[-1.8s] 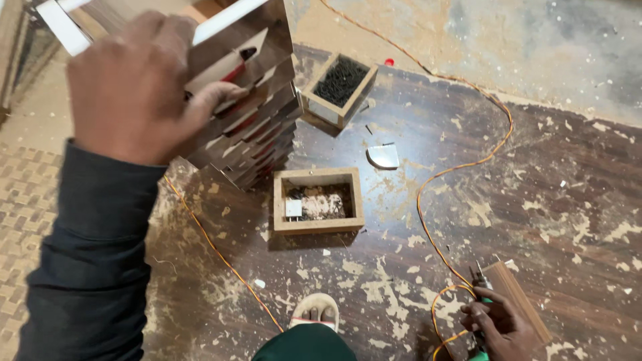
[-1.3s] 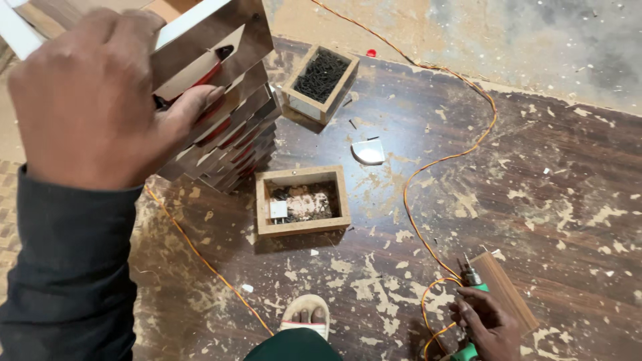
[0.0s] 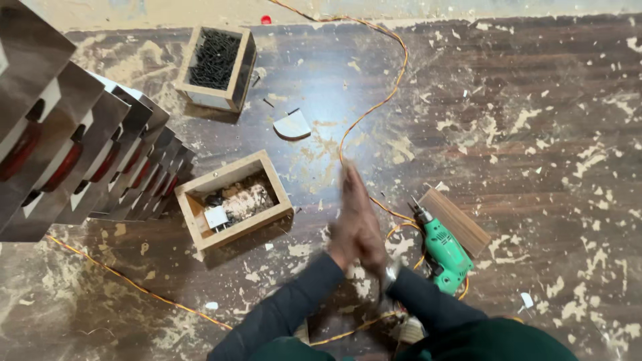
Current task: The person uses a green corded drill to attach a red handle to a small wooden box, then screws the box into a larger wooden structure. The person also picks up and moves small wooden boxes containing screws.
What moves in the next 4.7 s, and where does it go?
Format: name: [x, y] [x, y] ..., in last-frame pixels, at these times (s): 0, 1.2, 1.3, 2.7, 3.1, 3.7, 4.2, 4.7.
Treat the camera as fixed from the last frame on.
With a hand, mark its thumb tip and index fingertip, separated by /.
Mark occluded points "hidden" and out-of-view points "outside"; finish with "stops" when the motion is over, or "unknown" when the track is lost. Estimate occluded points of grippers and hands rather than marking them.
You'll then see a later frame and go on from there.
wooden box with white plug and screws: [235, 203] [235, 203] [235, 203] [282, 227] [282, 238] stops
left hand: [358, 201]/[354, 166] [314, 228]/[308, 213] [306, 227]/[309, 215] [270, 275]/[269, 255] [272, 178]/[271, 168] [265, 115]/[268, 107] [231, 84]/[200, 62] [250, 102]/[220, 74]
right hand: [370, 227]/[363, 173] [369, 198]/[373, 182] [383, 196]/[387, 181] [342, 172]/[344, 149] [285, 105]/[281, 86] [276, 106]/[276, 99] [246, 54]/[238, 43] [250, 81]/[253, 75]

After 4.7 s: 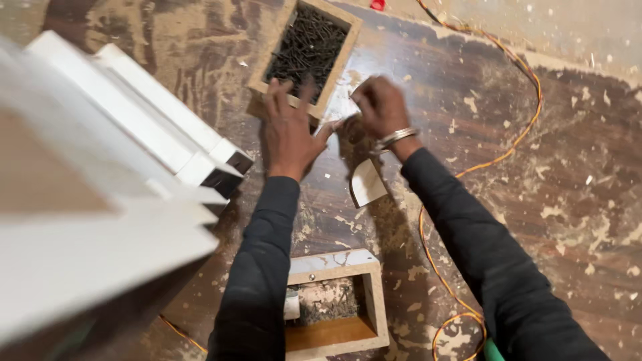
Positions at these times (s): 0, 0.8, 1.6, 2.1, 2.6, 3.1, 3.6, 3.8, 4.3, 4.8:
wooden box of black screws: [306, 55] [335, 192] [436, 166] hidden hidden hidden hidden hidden hidden hidden
wooden box with white plug and screws: [329, 306] [329, 306] [364, 319] hidden hidden hidden hidden hidden hidden hidden
left hand: [333, 118]/[306, 70] [333, 314]/[316, 235] outside/[357, 266] unknown
right hand: [341, 91]/[346, 84] [369, 228]/[317, 148] [407, 224]/[478, 94] unknown

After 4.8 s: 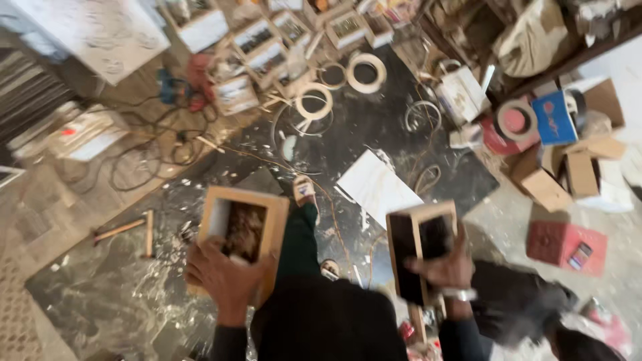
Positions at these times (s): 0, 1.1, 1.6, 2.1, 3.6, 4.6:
wooden box of black screws: [425, 249] [329, 26] [315, 39] [317, 45] stops
wooden box with white plug and screws: [239, 239] [275, 28] [267, 11] outside [250, 4] hidden
left hand: [267, 252]/[219, 242] [292, 49]/[265, 40] [279, 29]/[260, 13] [256, 21]/outside [271, 3]/outside [226, 49]/[198, 48]
right hand: [411, 263]/[464, 224] [332, 46]/[313, 14] [312, 55]/[299, 39] [323, 65]/[315, 50] [319, 55]/[310, 41] [229, 48]/[205, 59]

